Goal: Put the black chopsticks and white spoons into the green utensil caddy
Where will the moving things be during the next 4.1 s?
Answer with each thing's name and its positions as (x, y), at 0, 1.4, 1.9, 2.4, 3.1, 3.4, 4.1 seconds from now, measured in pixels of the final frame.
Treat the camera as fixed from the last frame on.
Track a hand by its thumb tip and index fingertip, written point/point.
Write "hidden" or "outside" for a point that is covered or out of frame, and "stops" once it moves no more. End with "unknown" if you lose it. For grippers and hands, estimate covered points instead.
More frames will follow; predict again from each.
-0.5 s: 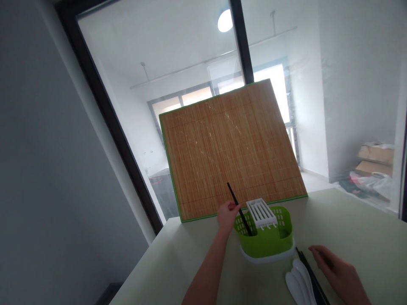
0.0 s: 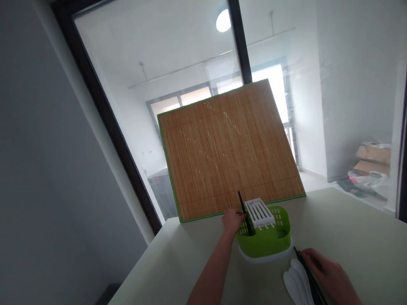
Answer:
pair of black chopsticks: (312, 278) hidden hidden (287, 263) (258, 266) (255, 271) (254, 279)
left hand: (245, 215)/(243, 216) (239, 266)/(240, 254) (242, 269)/(243, 257) (251, 273)/(254, 266) (253, 277)/(253, 265) (254, 277)/(257, 270) (253, 264)/(255, 262)

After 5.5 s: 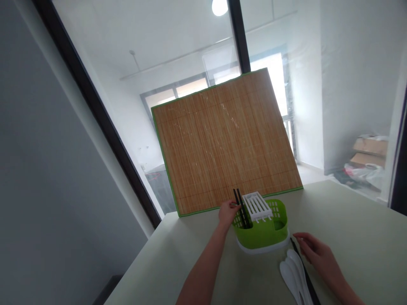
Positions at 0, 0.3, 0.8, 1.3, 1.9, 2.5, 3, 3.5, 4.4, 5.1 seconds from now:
pair of black chopsticks: (305, 271) (305, 271) (305, 271) (310, 271) (324, 264) (267, 262) (255, 278) (251, 268) (238, 209) (237, 209)
left hand: (240, 206)/(238, 205) (240, 207)/(239, 205) (227, 228)/(222, 220) (233, 251)/(228, 242) (234, 253)/(231, 243) (263, 271)/(260, 253) (257, 271)/(259, 269) (247, 250)/(247, 247) (236, 202)/(235, 203) (232, 202)/(231, 202)
right hand: (298, 240)/(295, 238) (297, 243)/(293, 242) (312, 269)/(309, 259) (334, 300)/(321, 282) (348, 279)/(335, 276) (272, 273)/(269, 272) (261, 292)/(259, 296) (266, 284)/(262, 283) (289, 248)/(287, 245) (288, 248)/(286, 247)

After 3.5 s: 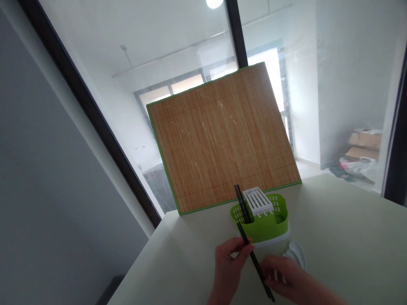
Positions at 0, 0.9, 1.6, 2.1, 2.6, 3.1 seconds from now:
pair of black chopsticks: (255, 261) (238, 205) stops
left hand: (250, 244)/(250, 241) (237, 198)/(236, 198) (233, 198)/(231, 198) (250, 258)/(251, 253) (255, 264)/(259, 260) (269, 269)/(269, 259)
right hand: (269, 276)/(265, 275) (290, 240)/(288, 238) (289, 240)/(287, 240) (287, 246)/(287, 248) (286, 257)/(285, 255) (279, 256)/(278, 257)

